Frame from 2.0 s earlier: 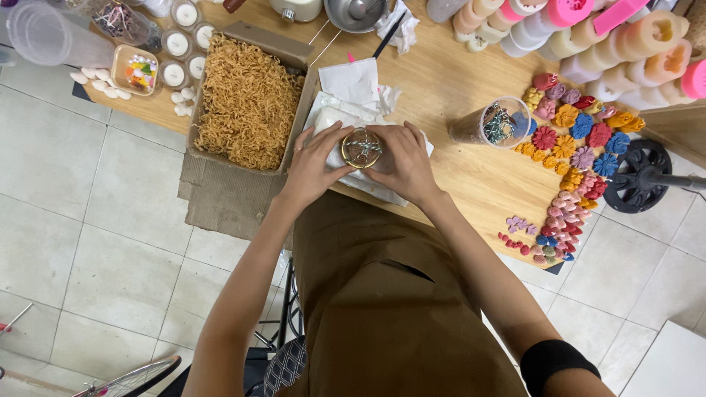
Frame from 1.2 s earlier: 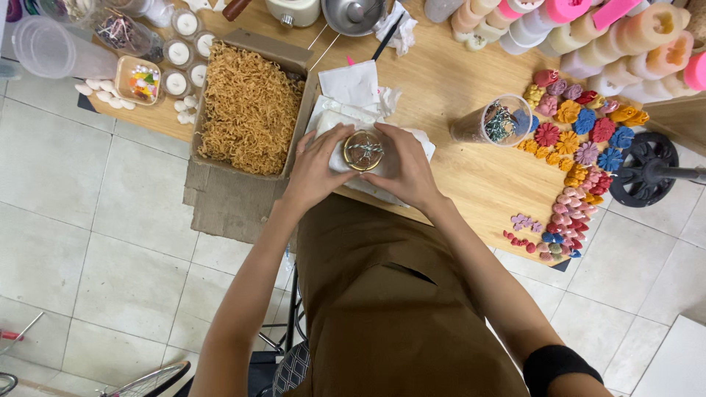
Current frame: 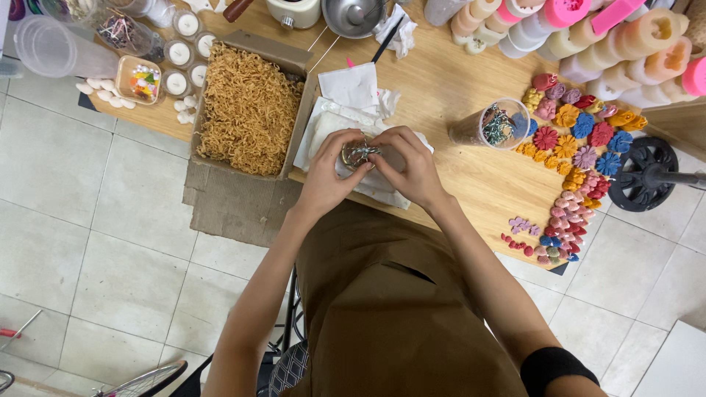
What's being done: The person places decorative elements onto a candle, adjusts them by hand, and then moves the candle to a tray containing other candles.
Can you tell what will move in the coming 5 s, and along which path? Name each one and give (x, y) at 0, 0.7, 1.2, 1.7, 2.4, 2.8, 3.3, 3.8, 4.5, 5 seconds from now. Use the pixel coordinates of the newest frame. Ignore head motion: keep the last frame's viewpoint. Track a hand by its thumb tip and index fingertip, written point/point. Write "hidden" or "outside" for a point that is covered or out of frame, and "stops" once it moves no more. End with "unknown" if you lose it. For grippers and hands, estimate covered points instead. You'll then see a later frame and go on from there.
gold-lidded candle jar with twine bow: (359, 153) (362, 154) (364, 153) (365, 151) (364, 153) (365, 153) (365, 156) (372, 165) (384, 164) (385, 167)
left hand: (367, 165)/(360, 137) (359, 179)/(356, 126) (367, 174)/(353, 133) (368, 173)/(356, 134) (370, 174)/(359, 135) (367, 175)/(359, 136) (371, 179)/(359, 135) (378, 190)/(354, 143) (381, 183)/(357, 157) (389, 187)/(367, 150)
right hand: (372, 159)/(374, 145) (373, 169)/(379, 164) (379, 169)/(383, 165) (376, 169)/(383, 168) (376, 172)/(382, 168) (375, 170)/(381, 168) (393, 172)/(400, 151) (404, 171)/(395, 141) (403, 175)/(399, 146) (403, 178)/(399, 147)

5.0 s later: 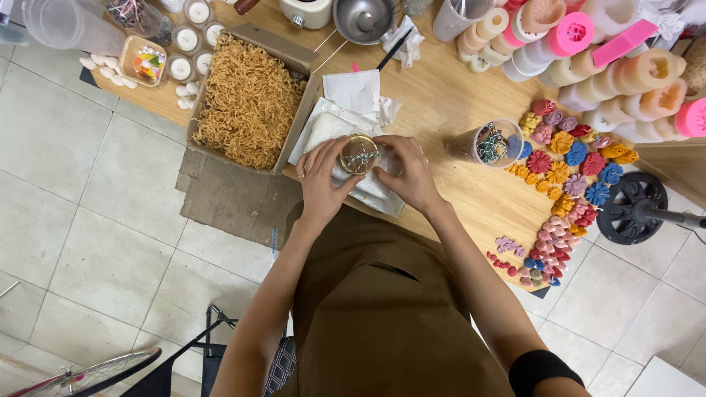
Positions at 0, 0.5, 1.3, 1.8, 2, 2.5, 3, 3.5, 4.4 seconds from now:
left hand: (364, 179)/(346, 139) (365, 179)/(351, 140) (365, 177)/(349, 137) (366, 180)/(341, 133) (360, 182)/(342, 147) (349, 165)/(343, 157) (346, 152)/(344, 146) (343, 156)/(345, 151) (337, 150)/(340, 134)
right hand: (378, 172)/(377, 140) (381, 168)/(382, 137) (378, 170)/(381, 140) (377, 172)/(378, 140) (382, 162)/(384, 138) (388, 157)/(385, 149) (385, 151)/(383, 143) (385, 154)/(381, 146) (382, 147)/(377, 138)

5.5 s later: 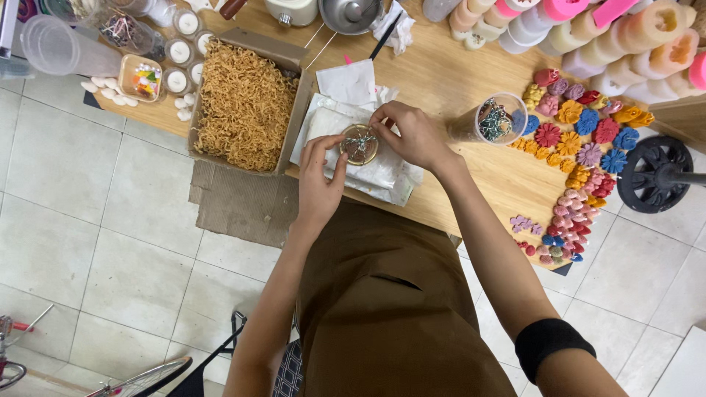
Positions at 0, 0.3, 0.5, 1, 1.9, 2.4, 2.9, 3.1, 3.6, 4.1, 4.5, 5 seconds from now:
gold-lidded candle jar with twine bow: (359, 144) (359, 144) (359, 144) (349, 154) (350, 159) (351, 157) (349, 157) (351, 156) stops
left hand: (345, 155)/(342, 137) (343, 158)/(340, 139) (350, 159)/(342, 140) (357, 148)/(347, 132) (365, 163)/(355, 142) (366, 164)/(353, 137) (363, 158)/(356, 156) (363, 159)/(357, 157) (363, 162)/(358, 161) (362, 163)/(356, 162) (343, 171)/(331, 154) (342, 170)/(333, 159)
right hand: (374, 129)/(376, 125) (382, 136)/(377, 127) (384, 133)/(384, 123) (375, 170)/(376, 165) (373, 150)/(373, 149) (365, 144)/(365, 142) (371, 144)/(370, 142) (370, 144)/(369, 140) (368, 141)/(370, 136) (368, 145)/(367, 138) (381, 139)/(374, 127) (374, 163)/(377, 153)

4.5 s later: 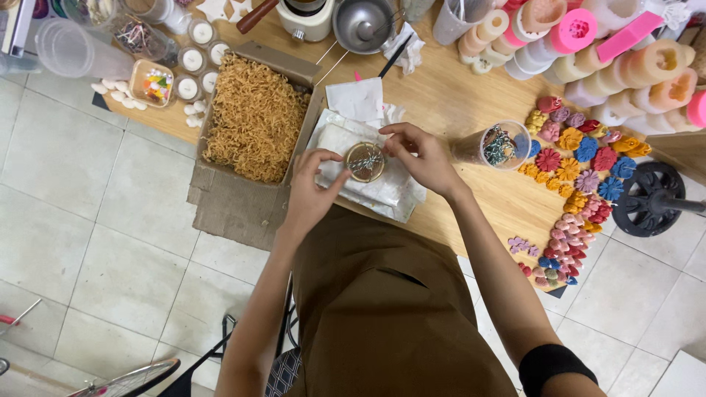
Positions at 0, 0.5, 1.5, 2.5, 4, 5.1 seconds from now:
left hand: (351, 175)/(339, 158) (350, 173)/(341, 163) (359, 145)/(350, 125) (357, 176)/(364, 129) (350, 169)/(356, 137) (347, 174)/(352, 135)
right hand: (389, 143)/(382, 132) (382, 167)/(384, 157) (375, 166)/(377, 161) (370, 163)/(384, 150) (375, 172)/(380, 159) (372, 172)/(374, 138)

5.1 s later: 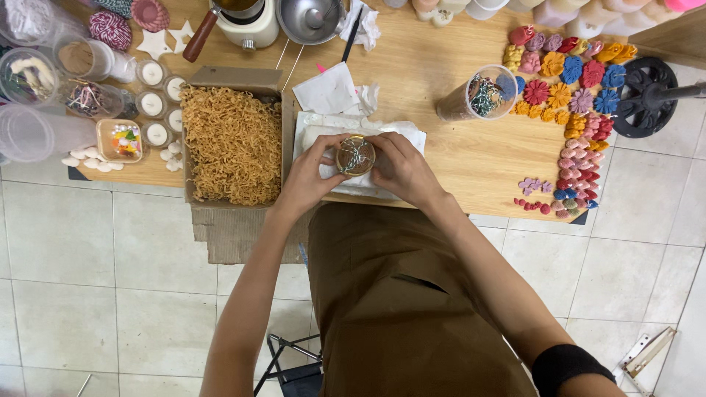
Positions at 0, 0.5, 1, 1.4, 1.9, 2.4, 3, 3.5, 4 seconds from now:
right hand: (375, 172)/(368, 138) (375, 171)/(367, 139) (373, 173)/(376, 148) (365, 175)/(372, 148) stops

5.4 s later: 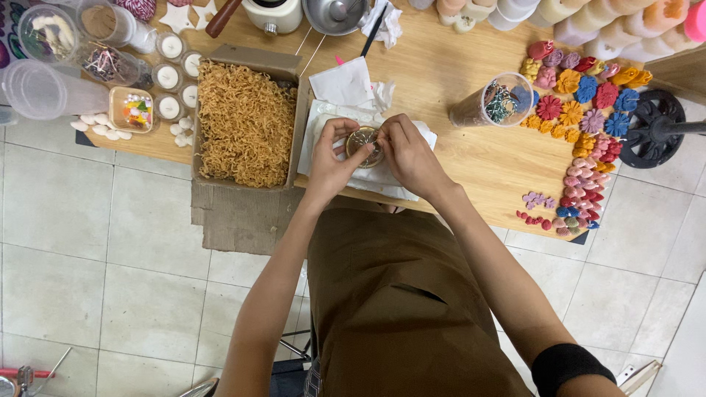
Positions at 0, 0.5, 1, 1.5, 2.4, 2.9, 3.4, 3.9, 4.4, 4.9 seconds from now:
gold-lidded candle jar with twine bow: (365, 147) (367, 146) (367, 147) (368, 147) (362, 147) (362, 147) (362, 148) (361, 149) (367, 156) (387, 162)
left hand: (371, 147)/(355, 124) (372, 146)/(354, 123) (373, 146)/(355, 123) (373, 147)/(355, 123) (366, 150)/(348, 123) (366, 151)/(347, 126) (367, 152)/(346, 127) (366, 154)/(345, 126) (375, 178)/(345, 128) (403, 183)/(363, 151)
right hand: (380, 141)/(383, 135) (383, 142)/(386, 135) (385, 142)/(387, 134) (388, 138)/(389, 131) (367, 163)/(376, 160) (368, 167)/(375, 163) (370, 170)/(374, 165) (369, 176)/(372, 166) (404, 166)/(397, 134) (425, 169)/(414, 133)

